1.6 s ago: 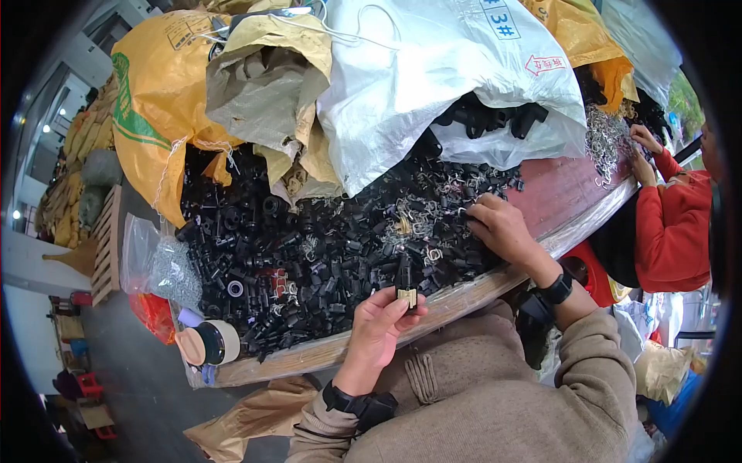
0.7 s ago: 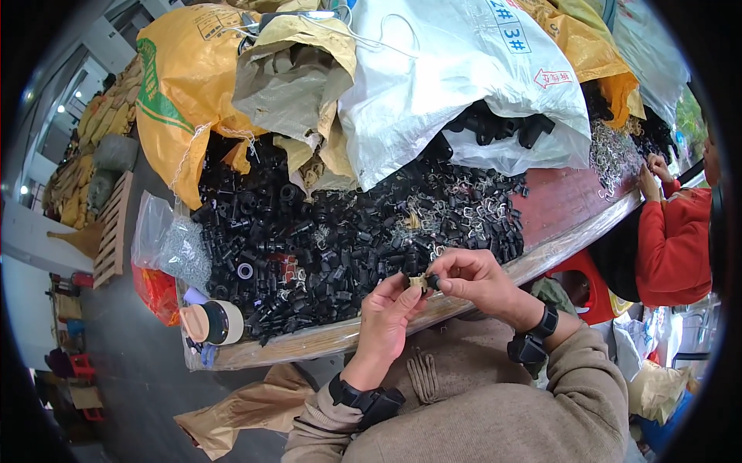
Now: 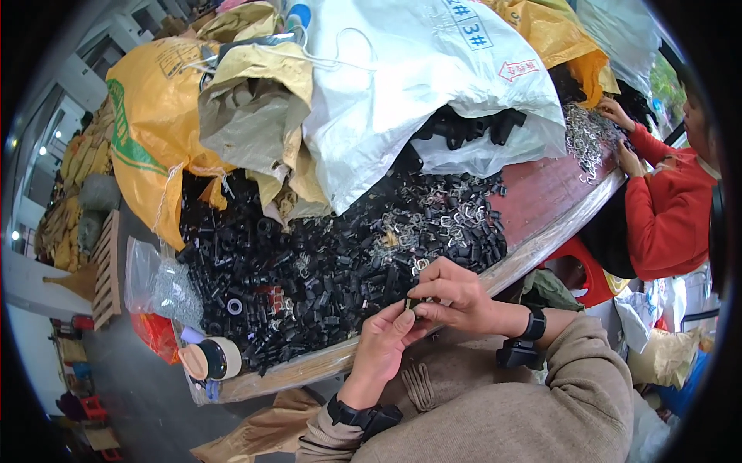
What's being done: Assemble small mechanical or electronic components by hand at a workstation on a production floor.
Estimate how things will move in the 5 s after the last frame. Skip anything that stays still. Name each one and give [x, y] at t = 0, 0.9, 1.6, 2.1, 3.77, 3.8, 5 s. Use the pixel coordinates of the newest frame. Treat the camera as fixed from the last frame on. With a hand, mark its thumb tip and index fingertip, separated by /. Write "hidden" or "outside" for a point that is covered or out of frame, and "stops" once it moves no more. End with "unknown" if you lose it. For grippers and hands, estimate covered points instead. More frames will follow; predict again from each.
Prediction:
black plastic core with beige insert: [413, 304] [395, 300] [379, 306] [388, 316] hidden hidden hidden
black cylindrical handle housing: hidden [416, 156] [475, 211] [416, 306] [542, 284] [552, 284] hidden
left hand: [409, 312]/[418, 299] [392, 315]/[392, 294] [369, 311]/[375, 295] [391, 322]/[393, 307] [383, 317]/[372, 289] [381, 314]/[369, 285] [373, 282]/[372, 261]
right hand: [423, 304]/[418, 292] [414, 170]/[418, 148] [483, 180]/[465, 192] [420, 325]/[397, 291] [539, 298]/[529, 275] [548, 292]/[543, 274] [430, 248]/[431, 242]

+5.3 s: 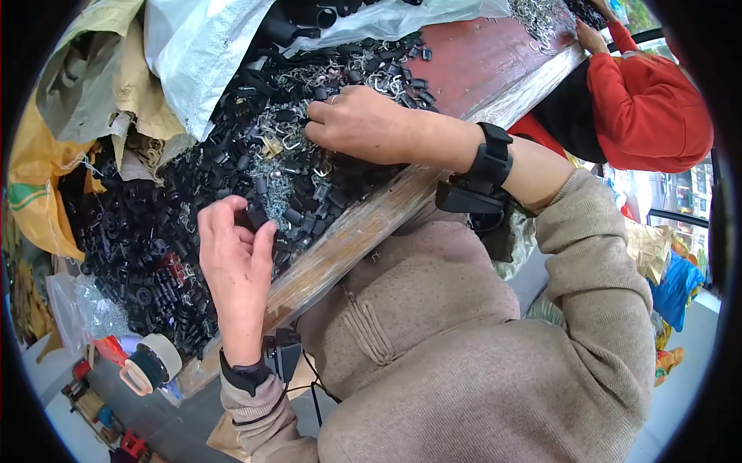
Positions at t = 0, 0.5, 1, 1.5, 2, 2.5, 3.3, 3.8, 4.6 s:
black plastic core: [250, 218] [251, 255] [266, 264] [313, 186] [306, 195] [309, 205] [310, 223] [324, 233] [319, 234]
left hand: [261, 224]/[244, 204] [227, 252]/[231, 242] [237, 256]/[267, 247] [307, 197]/[305, 189] [315, 198]/[297, 192] [325, 201]/[334, 195] [299, 233]/[317, 215] [324, 246]/[337, 220] [310, 245]/[326, 229]
right hand: [334, 136]/[327, 130] [352, 146]/[355, 137] [335, 144]/[330, 137] [330, 170]/[325, 159] [314, 174]/[304, 178] [338, 191]/[340, 191] [330, 229]/[331, 222] [346, 250]/[341, 247] [382, 97]/[377, 86]

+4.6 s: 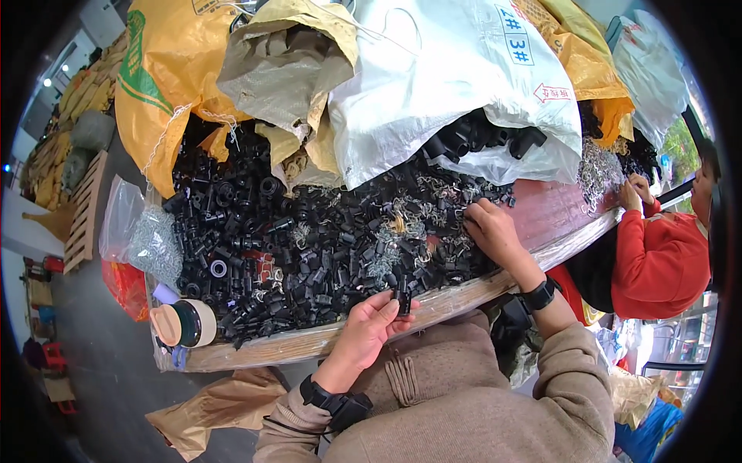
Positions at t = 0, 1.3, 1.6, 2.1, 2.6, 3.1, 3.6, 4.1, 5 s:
small metal wire clip: hidden [416, 276] [418, 293] [418, 293] [409, 298] [413, 290] [421, 284] [407, 304] hidden
left hand: [395, 302]/[407, 296] [389, 295]/[408, 281] [385, 293]/[403, 280] [385, 292]/[401, 284] [393, 300]/[405, 290] [388, 302]/[401, 286] [383, 298]/[396, 284] [393, 303]/[406, 291] [395, 305]/[405, 291]
right hand: [472, 221]/[472, 213] [423, 283]/[420, 280] [427, 297]/[427, 288] [427, 293]/[430, 286] [420, 301]/[423, 299] [417, 293]/[426, 295] [424, 287]/[426, 289] [417, 305]/[419, 300] [422, 297]/[421, 285]

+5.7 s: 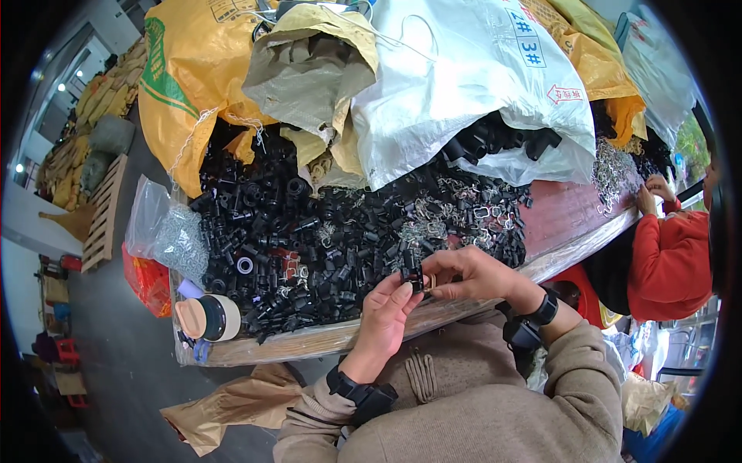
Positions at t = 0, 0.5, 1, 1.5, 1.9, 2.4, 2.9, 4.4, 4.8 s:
black plastic core: [413, 271] [418, 274] [424, 286] [420, 282] [419, 282] [418, 280] [426, 286] [424, 293] [417, 290]
small beige plastic insert: [430, 281] [438, 268] [429, 294] [421, 290] [420, 289] [419, 288] [426, 290] [427, 296] [419, 294]
black cylindrical handle housing: hidden hidden hidden hidden hidden hidden hidden [527, 171] [486, 245]
left hand: [404, 286]/[413, 273] [409, 289]/[418, 274] [417, 296]/[423, 284] [413, 292]/[422, 287] unknown
right hand: [437, 299]/[429, 283] [445, 271]/[440, 264] [435, 288]/[434, 280] [460, 229]/[459, 220] [462, 227]/[461, 218] [456, 247]/[450, 243] [441, 296]/[436, 290] [545, 177]/[537, 162] [487, 242]/[472, 229]

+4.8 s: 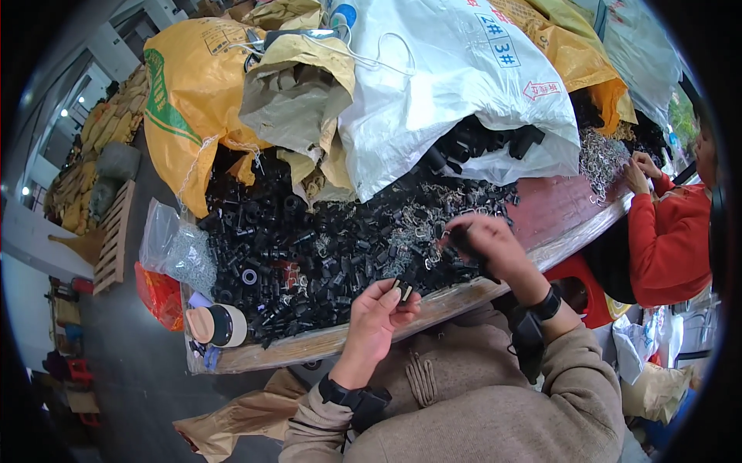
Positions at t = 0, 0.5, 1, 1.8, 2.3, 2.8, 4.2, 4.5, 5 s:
black plastic core: [403, 291] [416, 305] [415, 312] hidden hidden hidden hidden hidden hidden
black cylindrical handle housing: [466, 243] [439, 303] [436, 311] [438, 323] [446, 321] [433, 334] hidden hidden hidden
black plastic core: hidden hidden hidden hidden hidden hidden [283, 311] [353, 314] [388, 294]
left hand: [393, 290]/[403, 282] [411, 304]/[417, 294] [415, 306]/[424, 299] [416, 312]/[415, 292] [402, 298]/[404, 285] [415, 275]/[429, 269] [291, 310]/[276, 298] [347, 317]/[335, 301] [307, 333]/[267, 323]
right hand: [466, 240]/[452, 230] [442, 318]/[425, 288] [433, 325]/[420, 297] [446, 340]/[405, 301] [466, 341]/[416, 305] [447, 342]/[412, 326] [491, 343]/[480, 315] [404, 345]/[381, 303] [396, 302]/[379, 287]

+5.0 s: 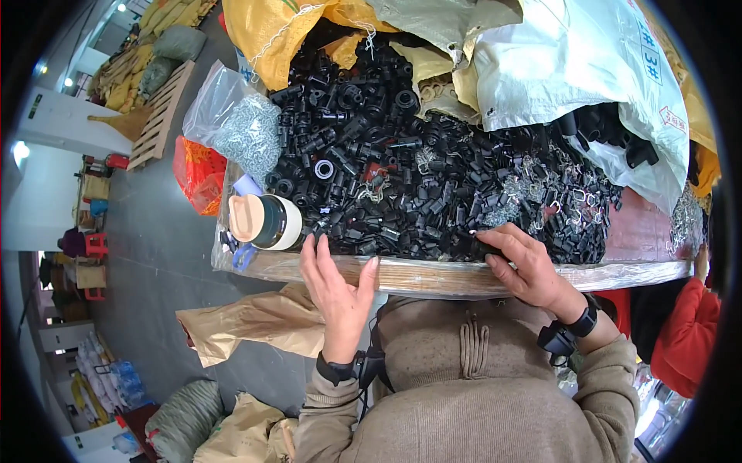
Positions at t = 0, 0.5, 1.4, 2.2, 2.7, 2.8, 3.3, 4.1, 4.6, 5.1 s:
black plastic core: [489, 247] [497, 258] [502, 270] [431, 236] [456, 245] [460, 244] [457, 244] [473, 239] [474, 234] [476, 231]
left hand: [374, 259]/[330, 235] [432, 225]/[386, 187] [470, 273]/[450, 225] [417, 245]/[432, 221] [456, 249]/[467, 235] [463, 254]/[470, 238] [480, 253]/[476, 240] [497, 236]/[489, 237] [500, 236]/[491, 242] [501, 232]/[493, 241]
right hand: [493, 259]/[484, 235] [500, 267]/[496, 246] [507, 275]/[506, 252] [531, 237]/[531, 227] [505, 228]/[509, 224] [507, 228]/[509, 224] [509, 224]/[513, 219] [506, 236]/[499, 240] [505, 241]/[500, 252] [508, 239]/[507, 244]

